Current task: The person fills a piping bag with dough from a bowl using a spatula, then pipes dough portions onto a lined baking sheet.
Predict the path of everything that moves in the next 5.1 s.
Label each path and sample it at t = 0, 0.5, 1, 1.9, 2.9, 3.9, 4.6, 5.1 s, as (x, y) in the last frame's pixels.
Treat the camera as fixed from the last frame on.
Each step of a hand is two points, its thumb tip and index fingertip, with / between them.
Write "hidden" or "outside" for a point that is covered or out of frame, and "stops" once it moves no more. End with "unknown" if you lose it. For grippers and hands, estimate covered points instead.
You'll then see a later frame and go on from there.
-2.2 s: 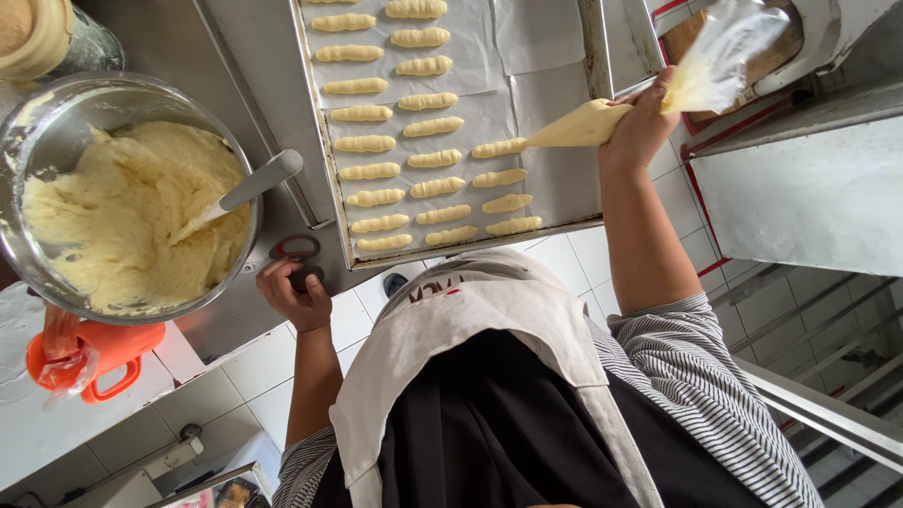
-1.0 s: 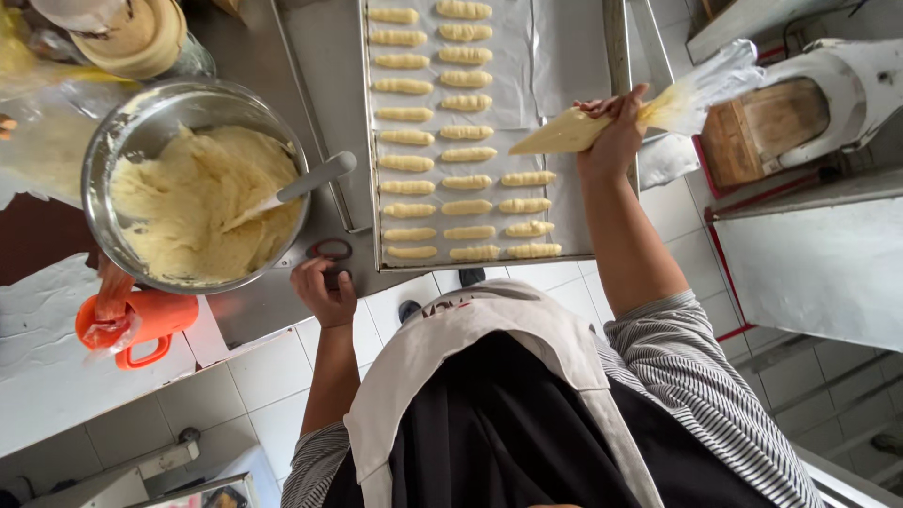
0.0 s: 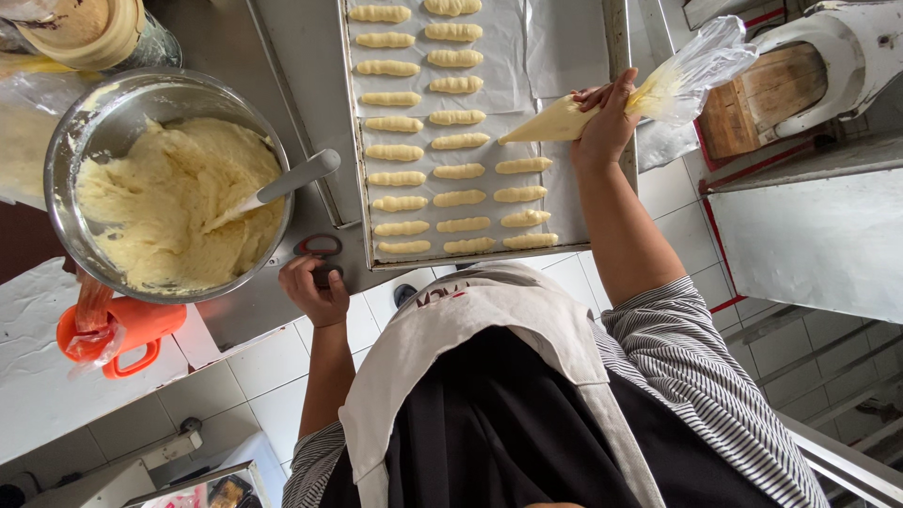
clear piping bag of dough: (610, 110) (608, 110) (616, 110) (628, 111) (639, 108) (647, 109) (670, 105) (613, 77)
right hand: (635, 73)/(608, 104) (636, 74)/(609, 107) (642, 75)/(614, 106) (650, 76)/(625, 100) (665, 74)/(638, 94) (673, 76)/(645, 96) (711, 73)/(671, 96) (637, 43)/(608, 71)

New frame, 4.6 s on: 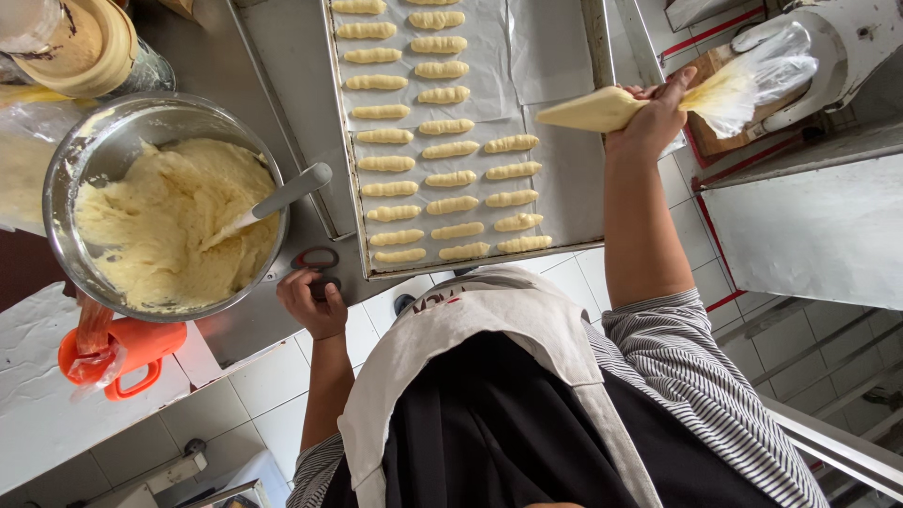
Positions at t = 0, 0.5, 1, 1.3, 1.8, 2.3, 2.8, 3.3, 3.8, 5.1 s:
clear piping bag of dough: (656, 103) (598, 78) (593, 77) (597, 80) (602, 79) (611, 78) (619, 79) (627, 80) (633, 79) (588, 57)
right hand: (694, 71)/(657, 95) (620, 44)/(594, 73) (614, 44)/(588, 74) (618, 46)/(592, 71) (622, 46)/(599, 59) (631, 44)/(608, 56) (639, 46)/(615, 58) (649, 47)/(623, 64) (652, 47)/(627, 61) (607, 18)/(581, 46)

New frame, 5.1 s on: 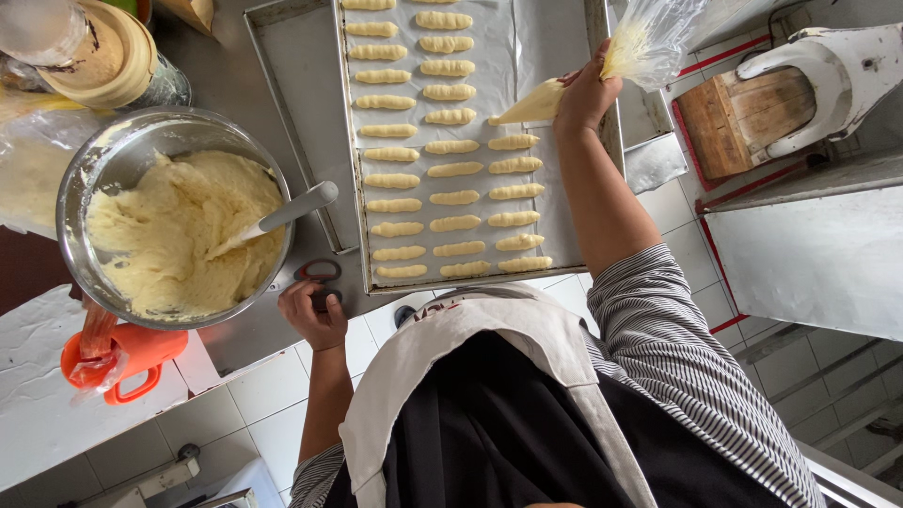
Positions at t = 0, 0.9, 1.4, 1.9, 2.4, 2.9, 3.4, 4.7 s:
clear piping bag of dough: (591, 78) (603, 77) (611, 78) (617, 78) (622, 80) (667, 68) (630, 46) (584, 57)
right hand: (610, 42)/(585, 67) (623, 43)/(602, 57) (630, 44)/(606, 58) (637, 44)/(614, 55) (643, 47)/(619, 66) (699, 33)/(672, 44) (673, 14)/(632, 30) (598, 18)/(577, 50)

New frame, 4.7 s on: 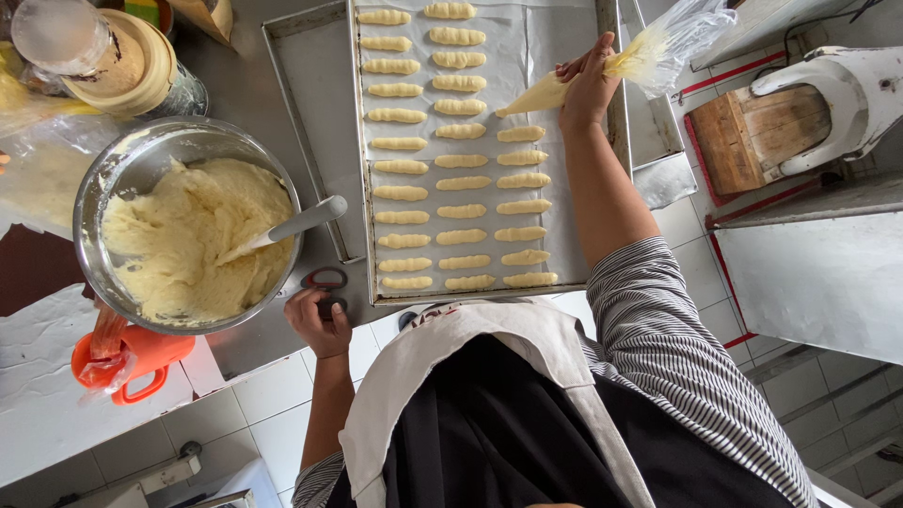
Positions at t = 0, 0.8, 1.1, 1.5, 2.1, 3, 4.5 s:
clear piping bag of dough: (595, 75) (603, 75) (606, 75) (612, 75) (624, 76) (603, 55) (601, 54)
right hand: (611, 37)/(589, 67) (617, 37)/(595, 64) (620, 37)/(598, 65) (628, 38)/(604, 63) (641, 39)/(617, 62) (620, 18)/(593, 45) (613, 15)/(592, 36)

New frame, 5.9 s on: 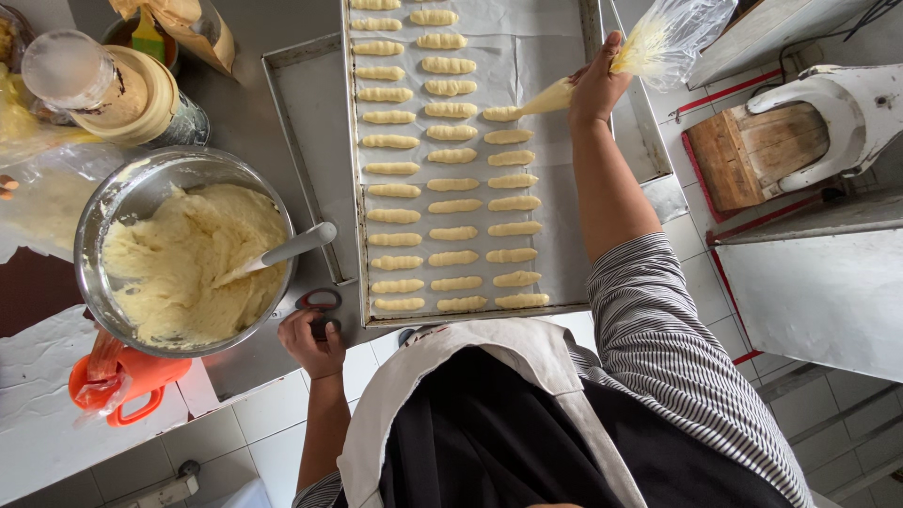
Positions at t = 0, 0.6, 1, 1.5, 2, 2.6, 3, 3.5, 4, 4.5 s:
clear piping bag of dough: (607, 72) (613, 73) (645, 66) (633, 35) (578, 47) (579, 48) (582, 46) (588, 45) (597, 45) (603, 47)
right hand: (616, 34)/(598, 54) (625, 34)/(603, 52) (663, 26)/(637, 43) (662, 1)/(623, 11) (573, 12)/(559, 42) (575, 13)/(559, 44) (579, 11)/(562, 43) (587, 11)/(570, 40) (594, 11)/(577, 38) (602, 12)/(581, 34)

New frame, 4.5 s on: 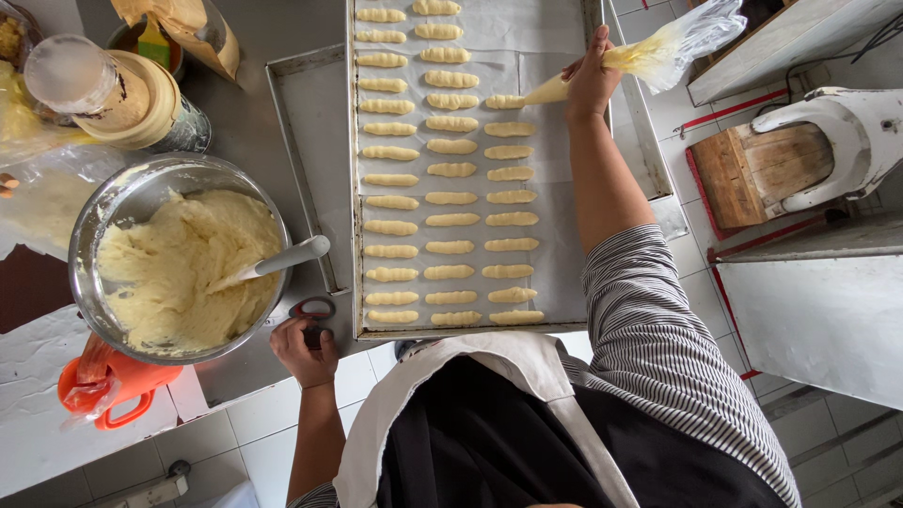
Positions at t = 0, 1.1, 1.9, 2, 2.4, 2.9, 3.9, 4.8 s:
clear piping bag of dough: (605, 63) (604, 51) (577, 45) (577, 45) (581, 44) (589, 43) (600, 44) (630, 35)
right hand: (605, 29)/(585, 50) (612, 11)/(584, 36) (571, 8)/(554, 42) (572, 8)/(555, 42) (577, 9)/(559, 41) (583, 7)/(566, 38) (595, 8)/(575, 33) outside/(602, 16)

